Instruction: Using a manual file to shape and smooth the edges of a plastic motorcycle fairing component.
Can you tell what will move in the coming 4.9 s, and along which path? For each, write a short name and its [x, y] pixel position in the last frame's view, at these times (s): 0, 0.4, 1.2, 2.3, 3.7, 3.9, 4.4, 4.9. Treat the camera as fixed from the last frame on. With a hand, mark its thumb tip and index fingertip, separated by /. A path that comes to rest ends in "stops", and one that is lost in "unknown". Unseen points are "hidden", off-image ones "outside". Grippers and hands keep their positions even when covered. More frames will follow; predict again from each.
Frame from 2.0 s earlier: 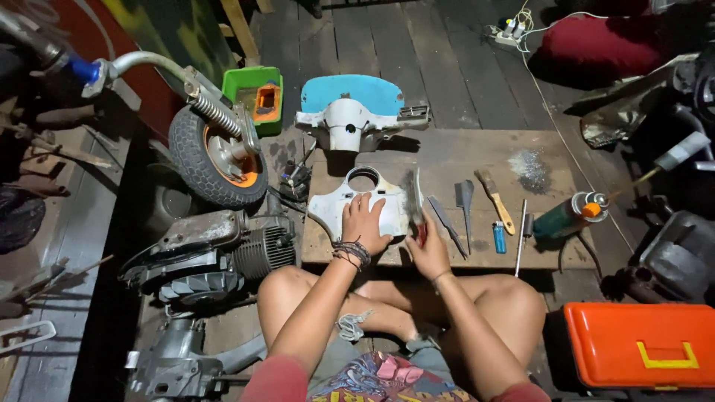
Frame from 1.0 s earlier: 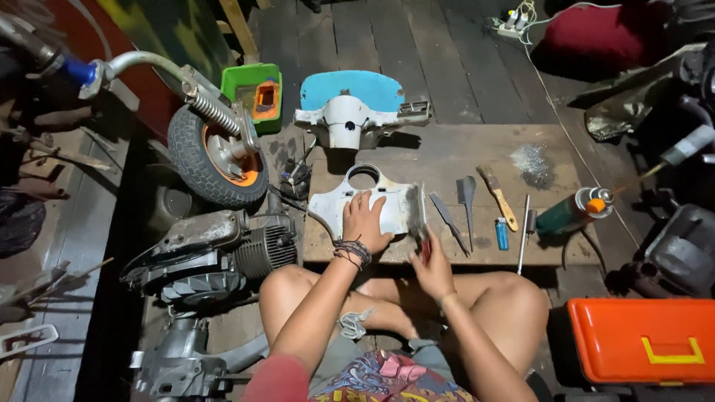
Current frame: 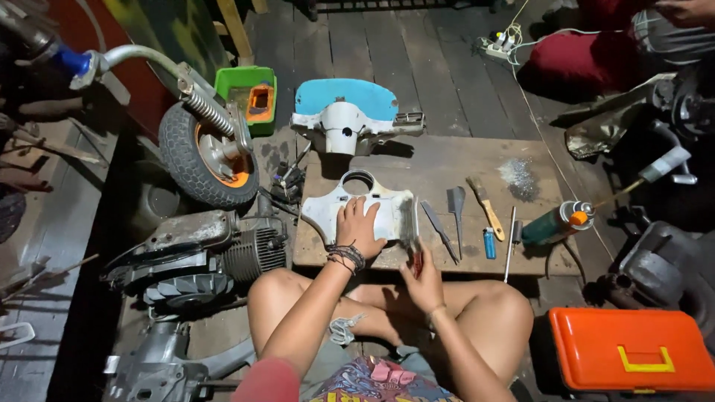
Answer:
wire brush with red handle: [413, 232] [411, 223] [411, 227] [416, 223] [410, 223] [412, 230] [387, 220] [324, 228]
left hand: [384, 241]/[376, 205] [384, 241]/[375, 205] [382, 240]/[373, 203] [388, 240]/[380, 204] [384, 242]/[375, 205] [385, 241]/[376, 205] [391, 234]/[377, 216] [323, 229]/[321, 221]
right hand: [401, 268]/[419, 237] [401, 258]/[416, 228] [402, 263]/[417, 232] [405, 261]/[421, 232] [404, 261]/[417, 229] [403, 267]/[416, 235] [389, 258]/[400, 233] [370, 243]/[375, 216]

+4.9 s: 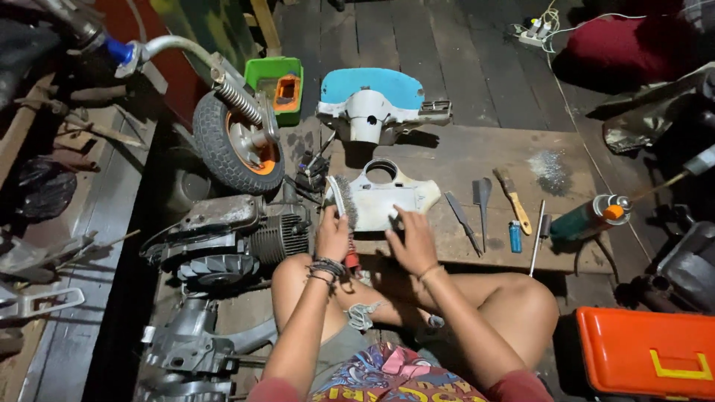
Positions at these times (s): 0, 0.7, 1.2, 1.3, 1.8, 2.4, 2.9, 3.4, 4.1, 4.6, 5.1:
wire brush with red handle: [343, 217] [342, 210] [335, 210] [330, 208] [335, 193] [332, 196] [334, 191] [335, 191] [340, 211] stops
left hand: [342, 218]/[340, 210] [342, 212]/[340, 205] [334, 213]/[335, 209] [329, 213]/[330, 211] [334, 200]/[331, 200] [332, 208]/[330, 209] [332, 204]/[332, 202] [336, 203]/[331, 200] [340, 227]/[336, 221] stops
right hand: [388, 234]/[393, 207] [365, 257]/[365, 255] [369, 234]/[378, 237] [380, 201]/[391, 194] [378, 200]/[389, 182] stops

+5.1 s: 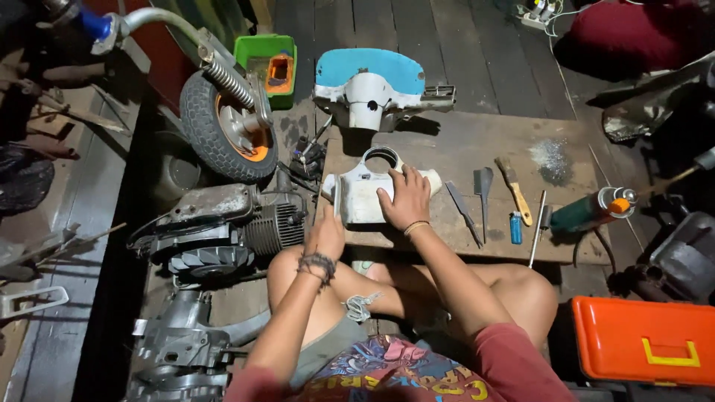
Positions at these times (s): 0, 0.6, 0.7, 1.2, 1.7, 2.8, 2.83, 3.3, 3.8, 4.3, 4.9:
wire brush with red handle: [337, 202] [340, 202] [341, 183] [340, 187] [340, 197] [337, 197] [338, 190] [342, 201] [341, 196] stops
left hand: [337, 215]/[332, 213] [339, 212]/[335, 216] [341, 195]/[335, 193] [339, 197]/[335, 199] [340, 209]/[335, 213] [337, 206]/[333, 207] [338, 201]/[334, 201] [341, 214]/[336, 214] [340, 209]/[334, 203] [342, 203]/[337, 207] [340, 209]/[336, 210]

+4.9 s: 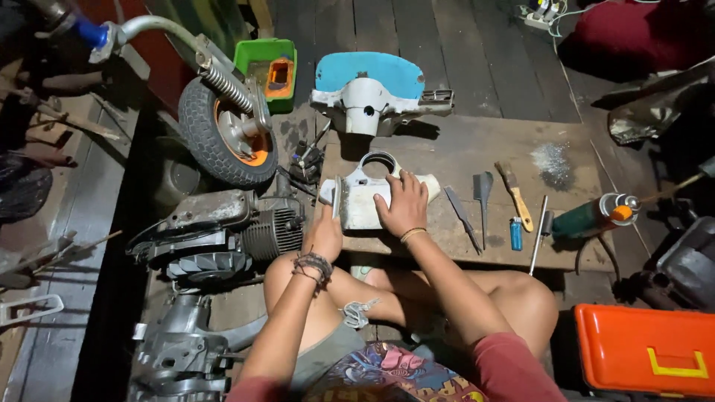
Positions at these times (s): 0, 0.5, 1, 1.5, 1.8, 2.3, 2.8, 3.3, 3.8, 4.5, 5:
wire brush with red handle: [336, 202] [335, 195] [339, 173] [343, 168] [339, 189] [346, 197] [350, 193] [350, 189] [358, 178] [346, 200] [346, 200]
left hand: [335, 217]/[331, 217] [333, 211]/[330, 212] [336, 186]/[334, 188] [341, 185]/[337, 182] [336, 199]/[331, 197] [344, 211]/[337, 209] [348, 210]/[344, 210] [346, 204]/[343, 204] [350, 199]/[346, 189] [341, 215]/[337, 210] [344, 216]/[339, 215]

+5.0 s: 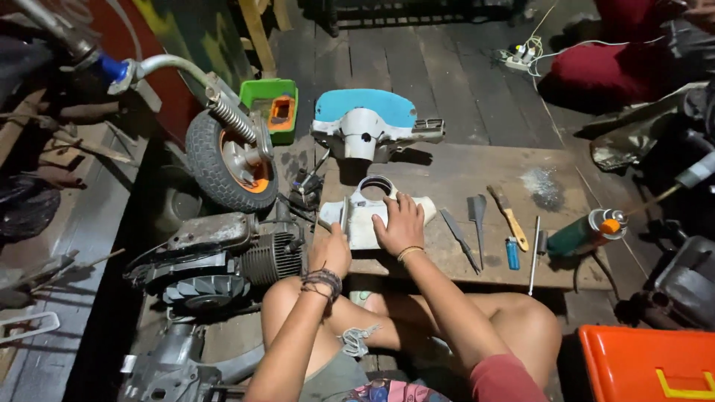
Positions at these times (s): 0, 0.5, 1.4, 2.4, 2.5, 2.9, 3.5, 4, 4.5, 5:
wire brush with red handle: [344, 220] [353, 216] [343, 199] [350, 190] [348, 200] [342, 191] [349, 188] [354, 190] [345, 198] [345, 220]
left hand: [342, 235]/[337, 235] [350, 232]/[344, 233] [340, 217]/[337, 219] [346, 205]/[341, 199] [343, 217]/[339, 217] [342, 205]/[338, 209] [348, 203]/[343, 206] [350, 205]/[344, 199] [342, 213]/[339, 215] [343, 233]/[337, 230]

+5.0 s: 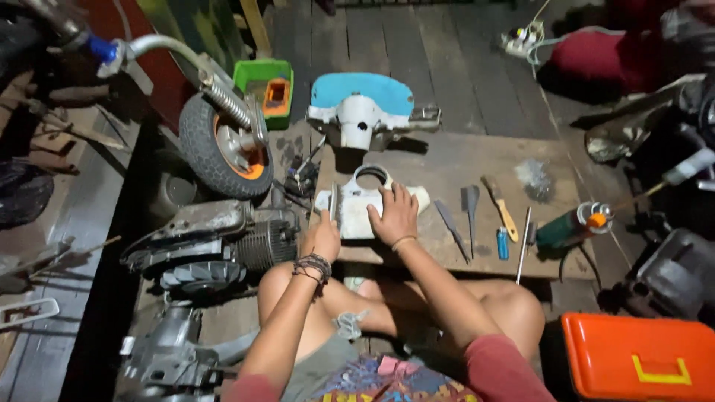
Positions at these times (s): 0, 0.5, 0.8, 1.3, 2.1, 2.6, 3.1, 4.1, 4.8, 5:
wire brush with red handle: [334, 208] [333, 209] [341, 182] [346, 179] [341, 191] [340, 179] [342, 173] [337, 194] [349, 175] [351, 180]
left hand: [332, 221]/[327, 218] [332, 222]/[327, 228] [338, 196]/[334, 196] [345, 195]/[339, 197] [338, 208]/[332, 205] [336, 194]/[332, 195] [340, 187]/[336, 188] [328, 203]/[335, 205] [346, 192]/[341, 189] [348, 197]/[344, 198]

